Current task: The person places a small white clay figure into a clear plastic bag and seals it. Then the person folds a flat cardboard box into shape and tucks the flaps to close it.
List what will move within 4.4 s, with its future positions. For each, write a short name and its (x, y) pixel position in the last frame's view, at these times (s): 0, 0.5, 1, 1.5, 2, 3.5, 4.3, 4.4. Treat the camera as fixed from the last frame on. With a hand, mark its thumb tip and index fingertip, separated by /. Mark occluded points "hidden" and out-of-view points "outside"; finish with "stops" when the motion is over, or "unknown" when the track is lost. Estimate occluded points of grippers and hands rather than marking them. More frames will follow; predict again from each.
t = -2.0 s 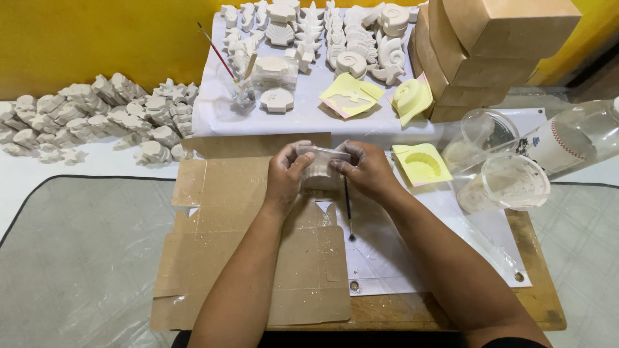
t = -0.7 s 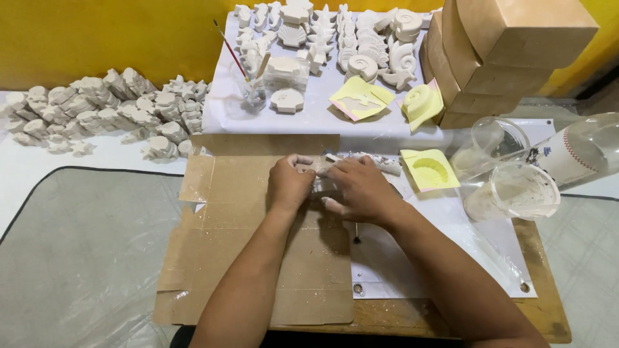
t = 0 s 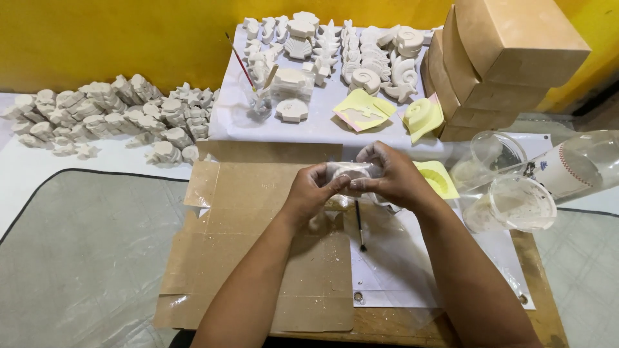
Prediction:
white clay figure in clear plastic bag: (349, 178) (347, 171) (336, 162) (318, 156) (304, 158) (314, 118) stops
left hand: (354, 178)/(347, 177) (342, 167)/(336, 180) (320, 149)/(332, 160) (296, 158)/(320, 164) (281, 162)/(308, 169) (290, 159)/(298, 158) (295, 161)/(301, 158) (299, 161)/(301, 157)
right hand: (353, 190)/(360, 166) (353, 174)/(360, 177) (370, 90)/(372, 96) (321, 101)/(327, 100) (298, 74)/(320, 89) (317, 117)/(323, 107) (323, 111)/(328, 95) (330, 110)/(334, 97)

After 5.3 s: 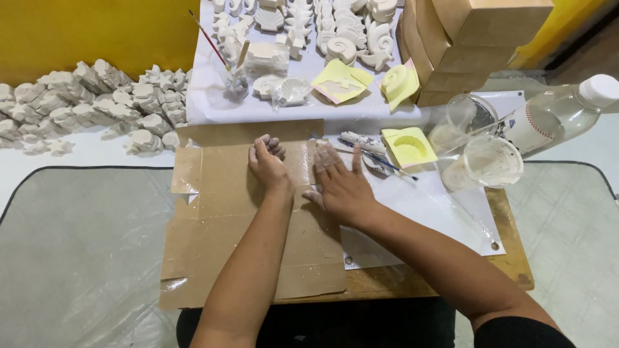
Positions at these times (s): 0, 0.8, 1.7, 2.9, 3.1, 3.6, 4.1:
foldable brown cardboard box: (253, 215) (261, 210) (305, 191) (310, 113) (318, 117) (286, 118) (313, 171)
left hand: (258, 140)/(268, 138) (324, 187)/(317, 163) (292, 173)/(276, 144) (232, 107)/(239, 113) (237, 108)/(244, 113) (212, 110)/(211, 126) (254, 170)/(255, 174)
right hand: (299, 190)/(316, 158) (324, 188)/(329, 157) (371, 136)/(371, 134) (281, 225)/(264, 188) (277, 165)/(288, 121) (347, 117)/(357, 146) (374, 125)/(379, 117)

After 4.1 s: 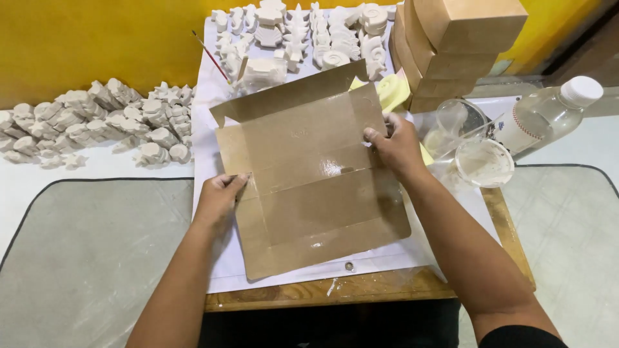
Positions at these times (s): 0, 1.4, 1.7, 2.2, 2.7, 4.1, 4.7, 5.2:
foldable brown cardboard box: (309, 176) (299, 233) (298, 233) (330, 228) (331, 235) (330, 240) (334, 245) (337, 246)
left hand: (253, 176)/(254, 180) (325, 130)/(331, 127) (321, 141)/(325, 143) (309, 129)/(312, 133) (305, 138)/(312, 141) (298, 157)/(304, 155) (309, 166)/(313, 163) (306, 165)/(312, 166)
right hand: (366, 131)/(371, 123) (330, 162)/(331, 147) (331, 166)/(332, 157) (336, 143)/(330, 138) (326, 148)/(320, 145) (334, 143)/(330, 138) (353, 174)/(357, 163) (348, 161)/(344, 160)

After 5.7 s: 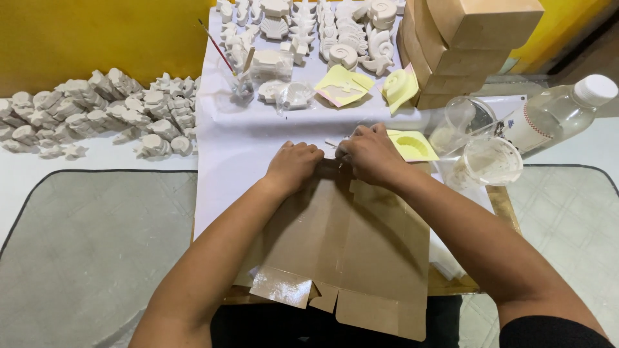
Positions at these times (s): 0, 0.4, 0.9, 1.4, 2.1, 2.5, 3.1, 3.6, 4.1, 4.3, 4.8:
foldable brown cardboard box: (342, 240) (345, 239) (346, 236) (347, 235) (340, 237) (331, 235) (367, 192) (357, 181) (357, 185) (366, 170) (363, 173)
left hand: (311, 161)/(319, 161) (313, 161)/(319, 161) (315, 159)/(317, 160) (313, 163)/(317, 164) (310, 166)/(317, 165) (300, 161)/(305, 161) (292, 157)/(295, 159) (295, 154)/(296, 144) (289, 144)/(290, 148) (291, 147)/(292, 152) (291, 173)/(284, 163)
right hand: (349, 157)/(345, 160) (354, 159)/(343, 155) (343, 154)/(339, 155) (336, 151)/(333, 156) (343, 157)/(327, 141) (370, 140)/(372, 123) (376, 140)/(377, 116) (360, 124)/(349, 100) (333, 114)/(326, 95) (314, 158)/(307, 153) (307, 147)/(301, 149)

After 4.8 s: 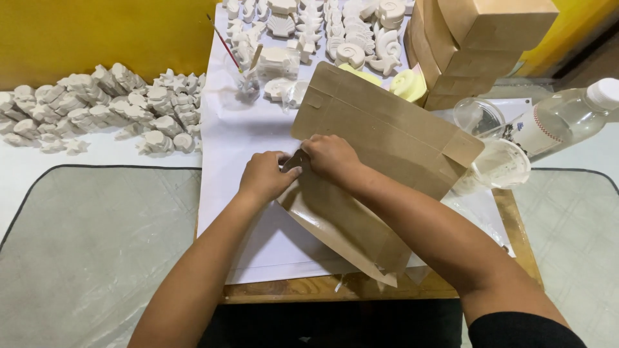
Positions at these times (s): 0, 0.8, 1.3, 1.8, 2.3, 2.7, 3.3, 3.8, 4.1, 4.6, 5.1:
foldable brown cardboard box: (369, 174) (371, 181) (369, 184) (368, 185) (369, 186) (370, 185) (370, 186) (370, 181) (367, 178) (363, 183) (351, 180)
left hand: (297, 173)/(289, 163) (271, 170)/(275, 172) (278, 167)/(279, 170) (280, 166)/(279, 169) (277, 169)/(279, 171) (282, 168)/(283, 166) (289, 163)/(287, 161) (292, 159)/(288, 154) (292, 149)/(293, 146) (287, 152)/(290, 157) (280, 153)/(280, 157)
right hand: (313, 146)/(307, 149) (313, 149)/(305, 152) (308, 150)/(304, 150) (304, 151)/(300, 150) (304, 151)/(309, 155) (307, 149)/(306, 154) (303, 147)/(306, 152) (303, 147)/(304, 155) (303, 148)/(301, 145) (297, 161)/(300, 162) (310, 172)/(311, 165)

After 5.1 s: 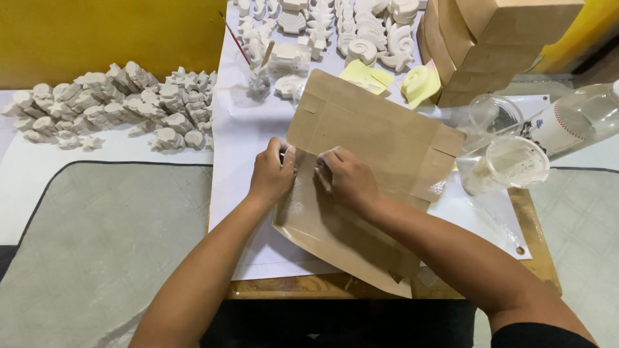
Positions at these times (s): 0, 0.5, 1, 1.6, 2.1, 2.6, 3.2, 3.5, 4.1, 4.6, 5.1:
foldable brown cardboard box: (363, 179) (347, 158) (335, 151) (322, 142) (306, 133) (316, 137) (315, 148) (318, 152) (312, 157) stops
left hand: (291, 150)/(291, 155) (265, 151)/(268, 156) (263, 151)/(253, 151) (274, 170)/(269, 161) (273, 183)/(268, 177) (302, 212)/(302, 202) (294, 229)/(277, 196) (303, 229)/(292, 230) (309, 219)/(313, 216) (314, 222)/(318, 221) (318, 220)/(324, 219)
right hand: (321, 170)/(322, 163) (386, 164)/(406, 135) (383, 153)/(408, 126) (374, 127)/(394, 97) (295, 244)/(303, 216) (331, 221)/(327, 221) (345, 223)/(341, 224) (349, 225)/(349, 227) (349, 229)/(349, 229) (342, 228)/(344, 227) (343, 230)/(347, 230)

